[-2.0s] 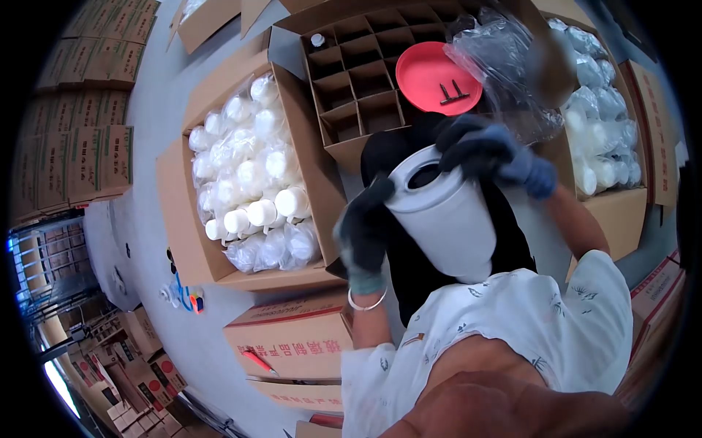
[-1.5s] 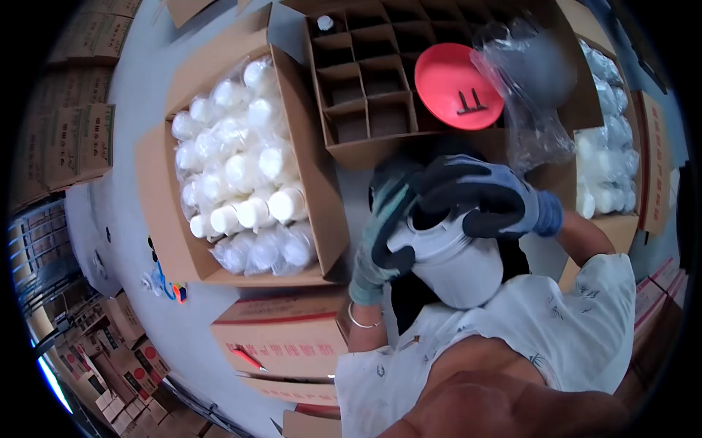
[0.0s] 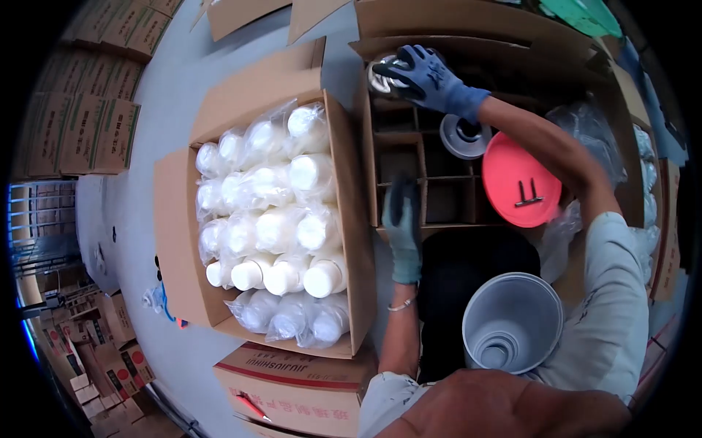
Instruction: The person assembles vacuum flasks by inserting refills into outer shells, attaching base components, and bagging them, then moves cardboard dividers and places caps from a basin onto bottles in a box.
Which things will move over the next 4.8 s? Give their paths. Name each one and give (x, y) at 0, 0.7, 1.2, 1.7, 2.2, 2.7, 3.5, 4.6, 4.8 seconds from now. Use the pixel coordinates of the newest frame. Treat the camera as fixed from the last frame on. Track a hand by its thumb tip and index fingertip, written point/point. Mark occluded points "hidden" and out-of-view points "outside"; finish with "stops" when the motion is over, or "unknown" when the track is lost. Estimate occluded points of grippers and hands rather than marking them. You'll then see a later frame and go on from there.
white vacuum flask shell with handle: (512, 324) (514, 370) (428, 380) (441, 394) (444, 372) (443, 378) (415, 321) (454, 322) (471, 327)
silver glass flask refill: (387, 76) (506, 388) (483, 398) (467, 405) (478, 377) (473, 393) (471, 328) hidden hidden
white flask cup lid: hidden (566, 430) (550, 419) outside outside outside (568, 361) (559, 356) (562, 386)
left hand: (409, 195)/(400, 172) (484, 393)/(467, 343) (409, 383)/(418, 362) (430, 396)/(431, 384) (439, 372)/(438, 361) (437, 360)/(434, 348) (423, 344)/(417, 331) (409, 332)/(402, 316) (445, 352)/(448, 324)
right hand: (403, 92)/(383, 69) (557, 372)/(577, 339) (533, 416)/(532, 394) outside/(506, 424) outside outside (577, 356)/(594, 341) (574, 377)/(580, 332) (559, 367)/(538, 370)

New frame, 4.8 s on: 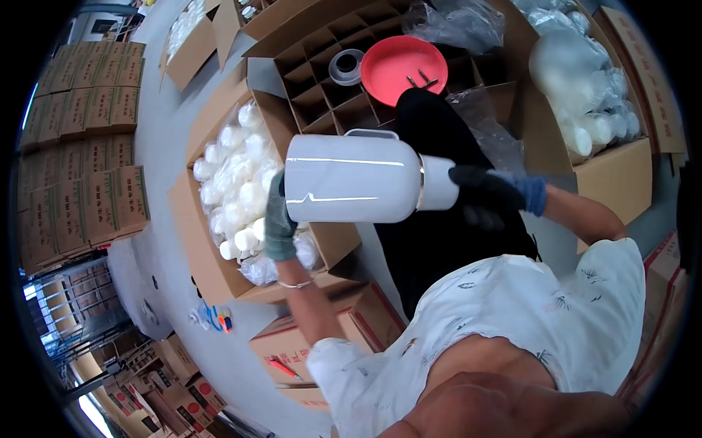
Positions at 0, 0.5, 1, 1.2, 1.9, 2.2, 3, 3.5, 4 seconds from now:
white vacuum flask shell with handle: (353, 178) (431, 222) (423, 199) (423, 199) (423, 199) (423, 199) (428, 206) (434, 216) (431, 210)
round white flask base with black center: (348, 67) (348, 67) (313, 71) (298, 83) (316, 102) (269, 95) (403, 162) (417, 176) (414, 173)
silver glass flask refill: hidden (423, 198) (409, 179) stops
white flask cup lid: (438, 183) hidden hidden hidden (442, 259) (442, 259) (439, 253) (447, 267) (452, 261)
left hand: (314, 190)/(303, 166) (419, 197)/(421, 176) (299, 114)/(281, 102) (311, 96)/(300, 81) (341, 125)/(278, 94) (305, 139)/(264, 76) (399, 193)/(394, 153) (411, 208)/(386, 165) (403, 200)/(387, 161)
right hand: (454, 181)/(453, 204) (401, 78)/(403, 79) (326, 74)/(304, 67) (311, 81)/(289, 57) (358, 100)/(318, 80) (297, 90)/(269, 69) (398, 132)/(378, 124) (405, 165)/(381, 151) (404, 142)/(389, 132)

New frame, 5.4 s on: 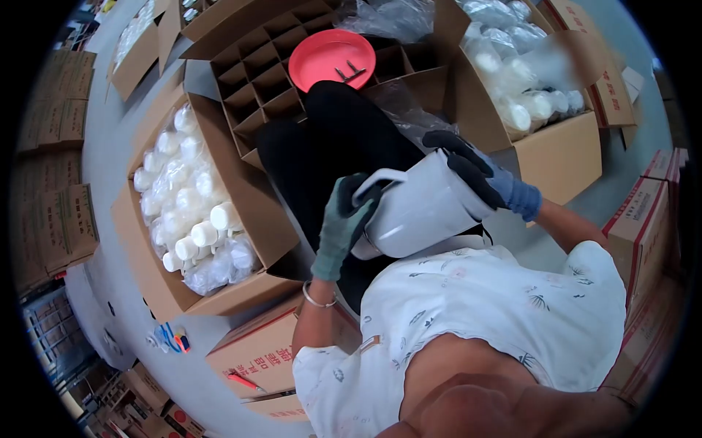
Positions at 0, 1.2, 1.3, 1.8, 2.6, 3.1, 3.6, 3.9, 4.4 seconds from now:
white vacuum flask shell with handle: (419, 206) (365, 206) (341, 190) (351, 189) stops
round white flask base with black center: (466, 181) (353, 158) (311, 146) (233, 105) (260, 68) (277, 83) (252, 99) (251, 79) (305, 136)
white flask cup lid: (365, 244) (365, 253) (379, 237) (384, 233) stops
left hand: (377, 200)/(365, 178) (348, 196)/(327, 137) (317, 183)/(302, 136) (184, 151)/(235, 99) (325, 103)/(245, 56) (276, 131)/(259, 65) (320, 121)/(180, 114) (310, 97)/(251, 71) (315, 168)/(307, 117)
right hand: (451, 169)/(433, 146) (333, 125)/(336, 115) (321, 117)/(310, 106) (275, 113)/(234, 117) (272, 104)/(243, 36) (306, 106)/(266, 75) (295, 86)/(237, 88) (268, 100)/(243, 45) (340, 79)/(329, 75)

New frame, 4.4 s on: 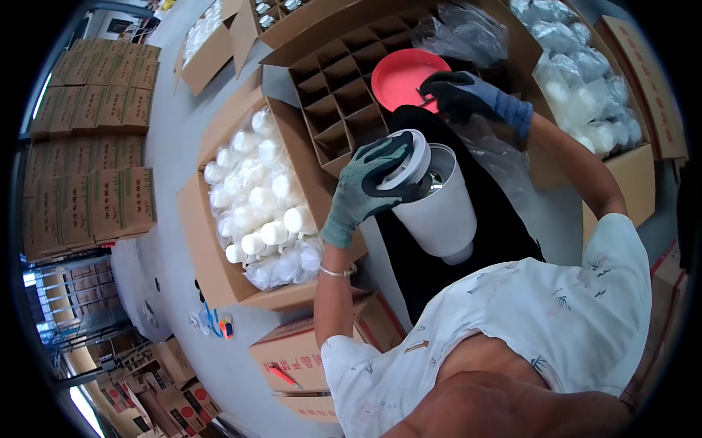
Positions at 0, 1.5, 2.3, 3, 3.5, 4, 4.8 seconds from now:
white vacuum flask shell with handle: (437, 210) (482, 235) (475, 183) (478, 196) (476, 211) (462, 181) (355, 206)
round white flask base with black center: (401, 161) (516, 210) (523, 171) (529, 162) (531, 171) (509, 143) (356, 163)
white flask cup lid: (457, 254) (434, 270) (377, 210) (425, 244) (420, 240) (414, 237) (351, 259)
left hand: (408, 192)/(404, 143) (441, 229)/(441, 217) (449, 203)/(458, 181) (433, 176)/(437, 159) (426, 163)/(439, 160) (399, 160)/(400, 145) (306, 206)/(309, 193)
right hand: (433, 109)/(421, 102) (510, 214)/(496, 178) (498, 172)/(482, 149) (513, 167)/(489, 135) (518, 190)/(497, 148) (518, 159)/(473, 106) (426, 103)/(419, 94)

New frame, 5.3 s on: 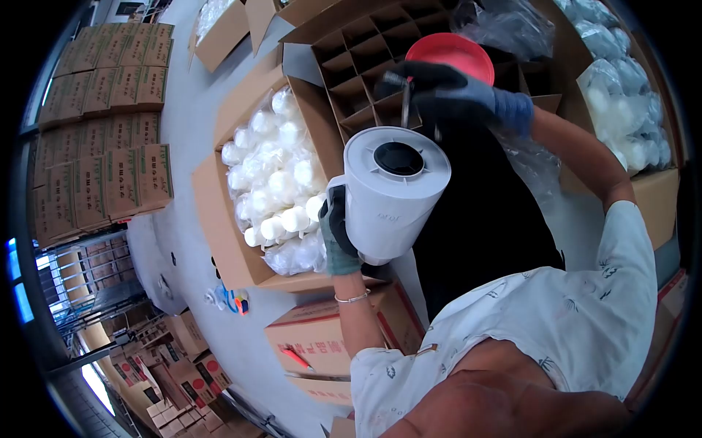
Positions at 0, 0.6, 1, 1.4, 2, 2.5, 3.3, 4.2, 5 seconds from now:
white vacuum flask shell with handle: (391, 203) (403, 212) (412, 199) (397, 185) (469, 250) (472, 258) (472, 258) (473, 255) (276, 275)
round white flask base with black center: (397, 162) (426, 174) (449, 167) (434, 146) hidden hidden hidden hidden hidden
white flask cup lid: (374, 258) (376, 266) (390, 246) (407, 220) (438, 170) (448, 206) (448, 206) (448, 215) hidden
two-pronged metal wrench: (407, 101) (409, 135) (431, 106) (445, 88) (458, 71) stops
clear plastic bag: (526, 159) (526, 159) (526, 159) (526, 159) (529, 156) (491, 143) (354, 114) (454, 233) (271, 283)
left hand: (339, 194)/(352, 187) (352, 203)/(362, 198) (372, 232)/(371, 219) (339, 210)/(339, 191) (464, 243)/(477, 212) (377, 182)/(374, 148) (336, 150)/(342, 132) (456, 326)/(465, 314) (291, 303)/(290, 289)
right hand: (421, 104)/(395, 84) (431, 159)/(409, 133) (430, 141)/(421, 135) (450, 97)/(445, 103) (507, 145)/(507, 136) (536, 159)/(540, 154) (406, 100)/(406, 69) (534, 277)/(528, 272) (432, 233)/(400, 216)

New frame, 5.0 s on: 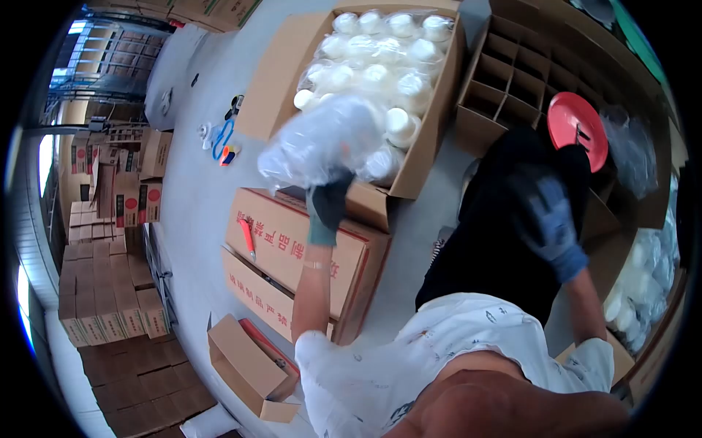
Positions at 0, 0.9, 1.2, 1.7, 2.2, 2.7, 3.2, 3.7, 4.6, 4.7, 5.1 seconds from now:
white vacuum flask shell with handle: (324, 140) (290, 127) stops
two-pronged metal wrench: (580, 136) (563, 112) (544, 23) outside outside outside outside outside hidden hidden hidden
red plastic basin: (577, 130) (555, 99) (534, 17) outside outside outside outside outside hidden hidden hidden
clear plastic bag: (316, 142) (290, 127) stops
bunch of crumpled clear plastic bags: (631, 151) (631, 151) (631, 151) (631, 151) (631, 143) (626, 146) (620, 138) (593, 132) (559, 96) (560, 98) (525, 86)
left hand: (321, 175)/(330, 161) (360, 97)/(350, 91) (437, 121)/(432, 101) (493, 128)/(490, 107) (480, 130)/(485, 114) (491, 132)/(485, 116) (497, 140)/(493, 125) (538, 124)/(541, 89) (547, 111)/(536, 79) (539, 108)/(532, 74) (517, 107)/(522, 98)
right hand: (528, 214)/(524, 180) (561, 143)/(546, 122) (558, 69)/(538, 42) outside (618, 149)/(632, 126) (614, 157)/(617, 150) (612, 145)/(622, 139) (591, 144)/(594, 134) (565, 104)/(558, 102) (569, 99)/(559, 98) (531, 88)/(535, 71)

